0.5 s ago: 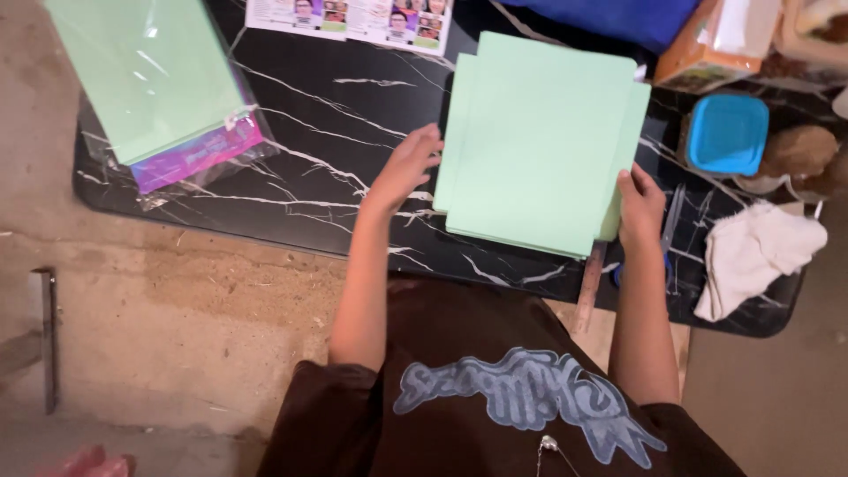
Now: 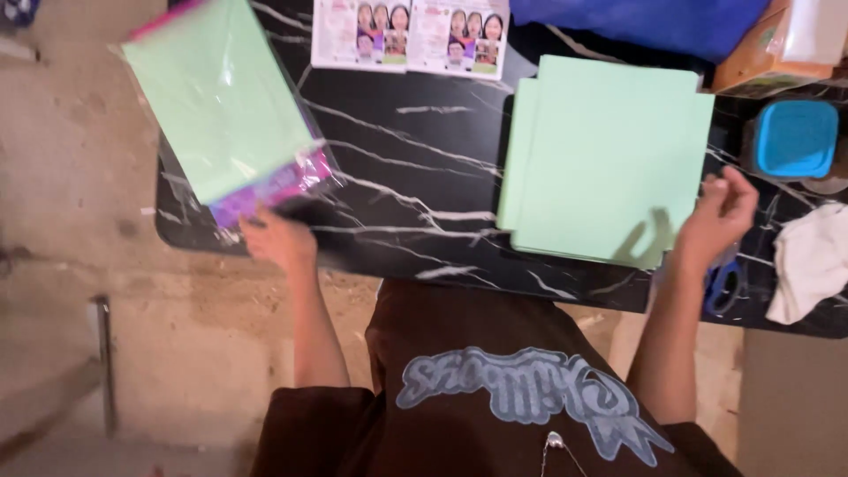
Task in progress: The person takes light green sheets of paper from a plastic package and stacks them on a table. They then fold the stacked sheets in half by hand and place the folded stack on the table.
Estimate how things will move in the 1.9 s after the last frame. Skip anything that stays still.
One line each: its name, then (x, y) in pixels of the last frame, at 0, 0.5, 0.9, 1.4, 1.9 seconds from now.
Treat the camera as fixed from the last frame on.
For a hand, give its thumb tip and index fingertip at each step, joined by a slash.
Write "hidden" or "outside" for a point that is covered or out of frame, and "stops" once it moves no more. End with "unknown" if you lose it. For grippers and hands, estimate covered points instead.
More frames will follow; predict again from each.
light green sheet of paper: (220, 95) (218, 105) (216, 107) (211, 161) (385, 154)
left hand: (284, 218)/(259, 204) (281, 211)/(249, 173) (273, 215)/(249, 173) (255, 276)/(261, 274) (233, 109)/(208, 78)
right hand: (720, 183)/(724, 175) (489, 213)/(485, 205) (444, 206)/(441, 200) (397, 221)/(400, 197) (438, 178)/(446, 182)

